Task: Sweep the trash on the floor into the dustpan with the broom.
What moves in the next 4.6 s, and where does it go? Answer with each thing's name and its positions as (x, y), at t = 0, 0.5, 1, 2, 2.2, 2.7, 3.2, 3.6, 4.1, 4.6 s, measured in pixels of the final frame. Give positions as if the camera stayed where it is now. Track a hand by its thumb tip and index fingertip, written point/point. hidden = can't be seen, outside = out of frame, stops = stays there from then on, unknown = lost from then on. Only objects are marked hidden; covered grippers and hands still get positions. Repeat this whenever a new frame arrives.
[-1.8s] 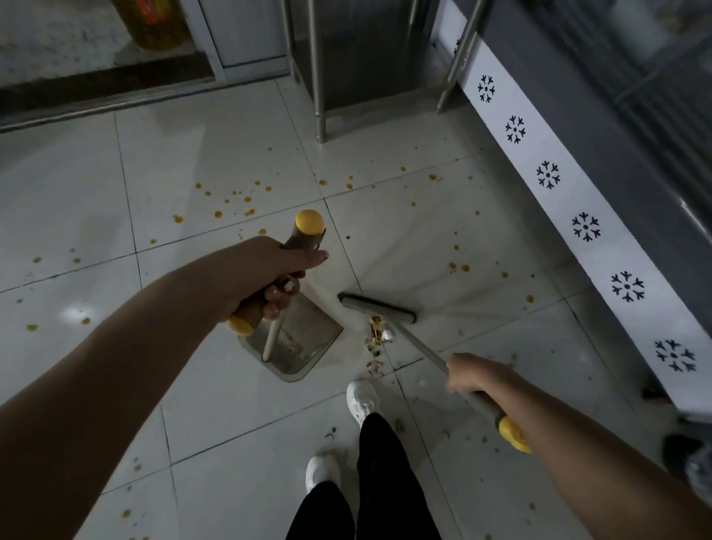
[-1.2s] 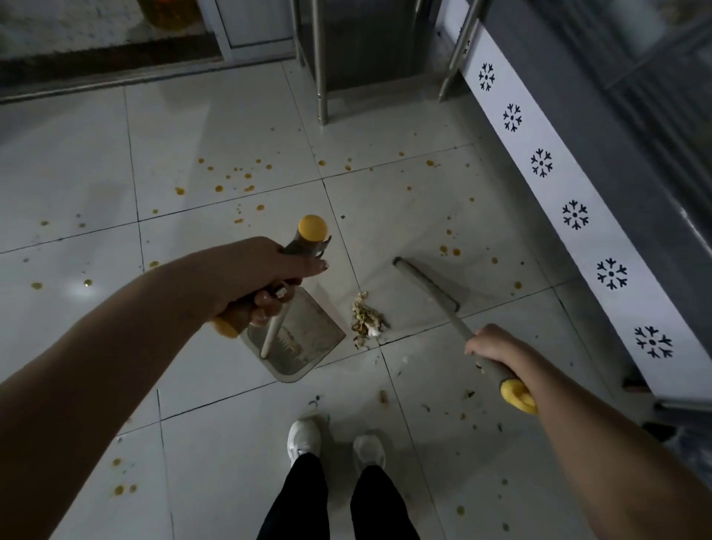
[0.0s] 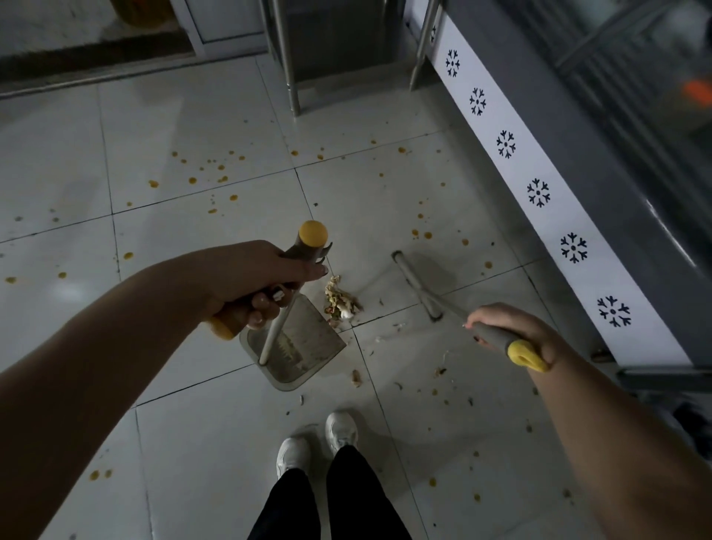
gray long-handled dustpan: (293, 344) (342, 375) (345, 408) (282, 432) (285, 448) (406, 525) outside outside (499, 515) (547, 477)
gray broom with yellow tip: (456, 311) (492, 362) (465, 366) (443, 393) (457, 409) (542, 458) (511, 451) (501, 449) (570, 384) (555, 367)
left hand: (333, 279)/(300, 289) (374, 309)/(348, 317) (385, 336)/(356, 343) (350, 365)/(321, 370) (358, 384)/(331, 385) (455, 469)/(415, 462) (550, 535)/(497, 511) (522, 493)/(490, 509) (534, 441)/(503, 460) (561, 404)/(538, 429)
right hand: (467, 329)/(471, 333) (499, 358)/(495, 374) (479, 370)/(484, 377) (461, 403)/(468, 417) (468, 423)/(475, 437) (538, 467)/(538, 471) (509, 468)/(516, 476) (509, 457)/(521, 467) (574, 393)/(583, 399) (546, 372)/(558, 384)

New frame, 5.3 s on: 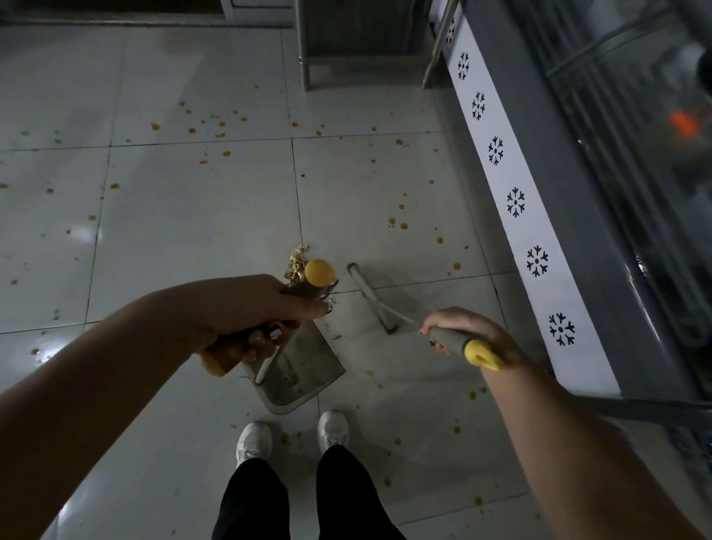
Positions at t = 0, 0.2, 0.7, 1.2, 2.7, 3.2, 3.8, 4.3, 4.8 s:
gray long-handled dustpan: (296, 370) (270, 368) (54, 382) outside outside outside outside outside outside
gray broom with yellow tip: (414, 323) (399, 331) (279, 322) (229, 359) (201, 319) (175, 281) (116, 375) (194, 325) (227, 306)
left hand: (332, 315)/(288, 328) (301, 311)/(283, 330) (100, 297)/(45, 319) outside outside outside outside outside outside
right hand: (422, 334)/(427, 340) (402, 336)/(401, 340) (295, 318)/(288, 324) (233, 339)/(224, 342) (224, 275)/(206, 279) (186, 283)/(179, 291) (138, 370)/(135, 378) (217, 322)/(217, 326) (250, 304)/(253, 308)

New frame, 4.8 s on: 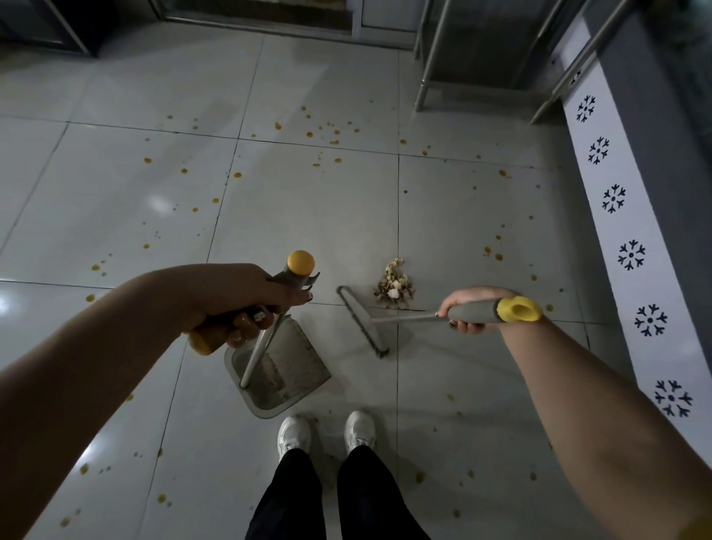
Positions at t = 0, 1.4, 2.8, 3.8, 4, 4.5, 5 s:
gray long-handled dustpan: (277, 367) outside (381, 315) (400, 193) (398, 199) (390, 204) (377, 209)
gray broom with yellow tip: (423, 317) (352, 442) (472, 279) (478, 233) (464, 247) (434, 251) (436, 253)
pile of food scraps and paper trash: (394, 286) (394, 286) (394, 286) (394, 286) (394, 286) (389, 277) (351, 274)
left hand: (310, 300)/(276, 313) (207, 517)/outside (390, 242)/(372, 252) (431, 167)/(409, 157) (421, 164)/(400, 173) (426, 156)/(404, 165) (408, 159)/(388, 170)
right hand: (442, 320)/(454, 325) (367, 441)/(377, 450) (489, 277)/(502, 282) (479, 253)/(482, 256) (467, 261)/(468, 268) (436, 258)/(432, 266) (439, 257)/(448, 257)

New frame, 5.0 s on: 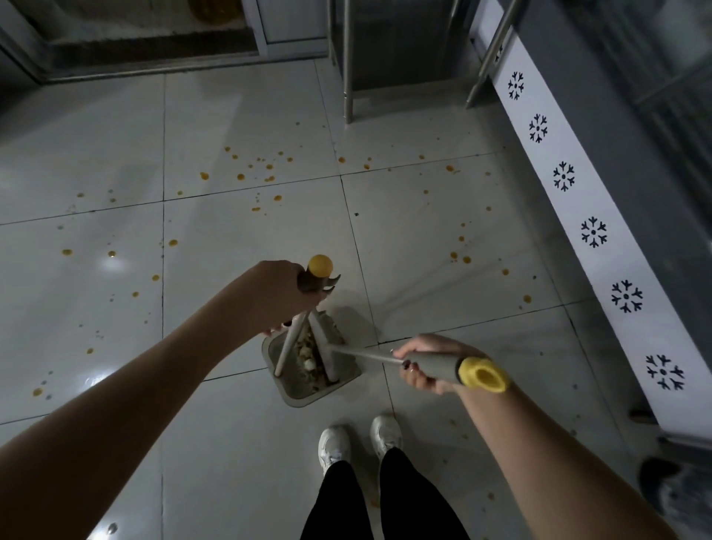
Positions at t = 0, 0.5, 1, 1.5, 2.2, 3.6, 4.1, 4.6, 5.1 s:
gray long-handled dustpan: (300, 360) (288, 370) (275, 379) (262, 383) (253, 410) outside outside outside outside
gray broom with yellow tip: (389, 359) (379, 360) (367, 353) (340, 368) (363, 364) (389, 453) (409, 422) (401, 454) (411, 473)
pile of food scraps and paper trash: (311, 359) (297, 365) (297, 365) (297, 365) (283, 387) outside outside outside outside
left hand: (323, 287)/(304, 298) (306, 298)/(287, 309) (293, 311)/(275, 322) (281, 316)/(263, 331) (259, 348)/(244, 360) outside outside outside outside
right hand: (394, 359)/(403, 365) (389, 365)/(383, 370) (377, 351)/(385, 359) (347, 374)/(351, 382) (373, 364)/(379, 379) (395, 461)/(401, 470) (420, 432)/(419, 434) (409, 458)/(416, 469) (420, 455)/(441, 469)

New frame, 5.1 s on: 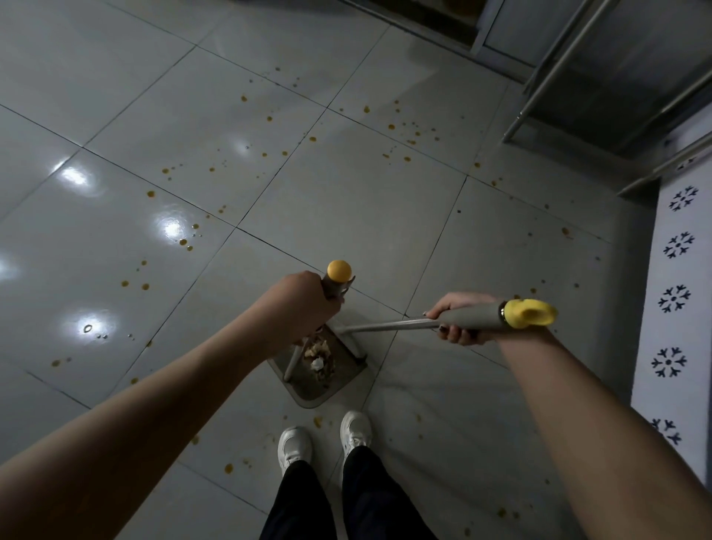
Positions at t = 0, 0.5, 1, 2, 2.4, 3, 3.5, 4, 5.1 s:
gray long-handled dustpan: (308, 366) (304, 368) (306, 371) (337, 390) (401, 417) (369, 490) (340, 506) (465, 376) (666, 266)
gray broom with yellow tip: (414, 324) (377, 346) (396, 327) (439, 323) (528, 345) outside outside (637, 417) outside
pile of food scraps and paper trash: (318, 359) (318, 359) (318, 359) (344, 379) (405, 402) (398, 472) (368, 497) (456, 383) (599, 302)
left hand: (337, 296)/(321, 311) (328, 298)/(315, 314) (327, 303)/(315, 318) (373, 304)/(350, 315) (456, 271)/(424, 285) (587, 296)/(518, 277) (556, 342)/(507, 320) (591, 209)/(564, 210) outside
right hand: (427, 322)/(441, 330) (383, 349)/(391, 357) (404, 333)/(411, 341) (446, 310)/(443, 326) (559, 283)/(561, 312) outside outside (702, 374)/outside outside

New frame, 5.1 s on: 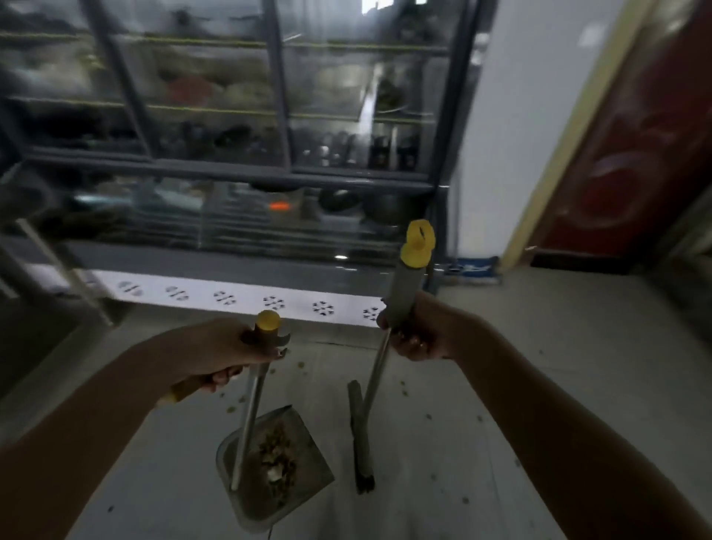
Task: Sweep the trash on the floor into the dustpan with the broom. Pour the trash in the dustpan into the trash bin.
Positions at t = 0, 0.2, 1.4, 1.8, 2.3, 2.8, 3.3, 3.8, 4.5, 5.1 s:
gray long-handled dustpan: (259, 464) (363, 455) outside outside outside outside (711, 218) (710, 215) (636, 239) (602, 243)
gray broom with yellow tip: (379, 362) (483, 379) outside outside outside (679, 213) (659, 226) (649, 229) (622, 255) (611, 265)
pile of food scraps and paper trash: (277, 464) (381, 461) outside outside outside outside outside (710, 211) (632, 235) (597, 242)
left hand: (278, 349)/(259, 367) (377, 338)/(353, 351) outside outside outside (673, 187)/(671, 190) (663, 189)/(674, 194) (674, 196)/(675, 208) (565, 224)/(584, 232) (539, 255)/(559, 258)
right hand: (384, 309)/(389, 325) (488, 330)/(491, 343) outside outside outside (665, 188)/(671, 195) (636, 205)/(645, 210) (646, 226)/(655, 224) (605, 245)/(612, 242) (595, 263)/(601, 259)

